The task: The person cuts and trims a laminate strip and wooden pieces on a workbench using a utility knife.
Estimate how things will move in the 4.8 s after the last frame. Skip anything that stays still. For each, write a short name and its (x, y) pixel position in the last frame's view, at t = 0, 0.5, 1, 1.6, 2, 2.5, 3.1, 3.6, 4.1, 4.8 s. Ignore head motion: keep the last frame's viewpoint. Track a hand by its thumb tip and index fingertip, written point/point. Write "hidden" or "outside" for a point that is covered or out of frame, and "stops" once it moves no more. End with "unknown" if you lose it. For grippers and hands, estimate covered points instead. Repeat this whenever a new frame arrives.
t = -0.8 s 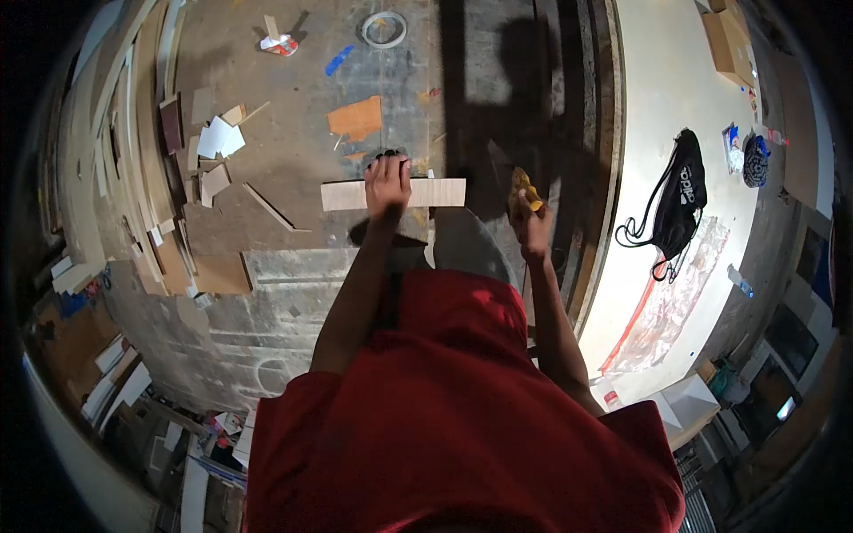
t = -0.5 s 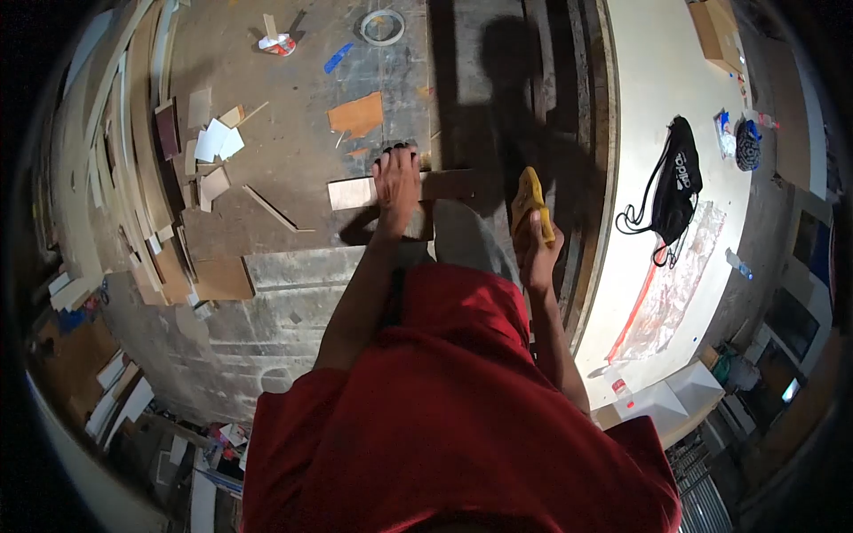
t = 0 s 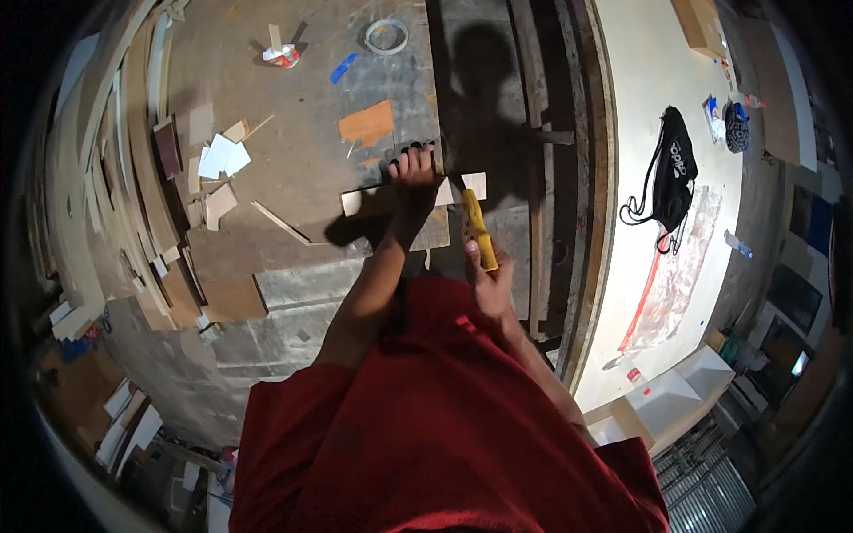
hand saw with yellow handle: (471, 207) (458, 206) (468, 199) (468, 202) (462, 196) (461, 181) (466, 188) (461, 197) (464, 198) (464, 183)
right hand: (469, 243)/(468, 257) (449, 248)/(455, 257) (462, 242)/(464, 249) (464, 239)/(462, 249) (458, 235)/(459, 246) (463, 220)/(461, 231) (469, 230)/(466, 237) (459, 246)/(457, 244) (461, 242)/(464, 239) (462, 218)/(463, 223)

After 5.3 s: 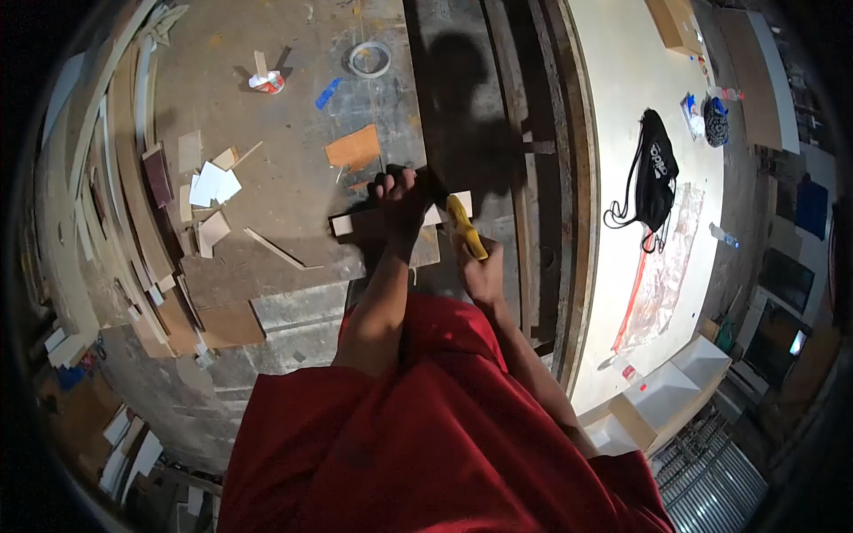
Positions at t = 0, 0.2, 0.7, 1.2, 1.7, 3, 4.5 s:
hand saw with yellow handle: (454, 208) (459, 231) (464, 238) (454, 218) (453, 226) (470, 266) (465, 248)
right hand: (458, 243)/(457, 251) (465, 269)/(465, 272) (470, 281)/(466, 278) (463, 261)/(461, 263) (458, 278)/(456, 274) (471, 306)/(466, 302) (470, 295)/(471, 294)

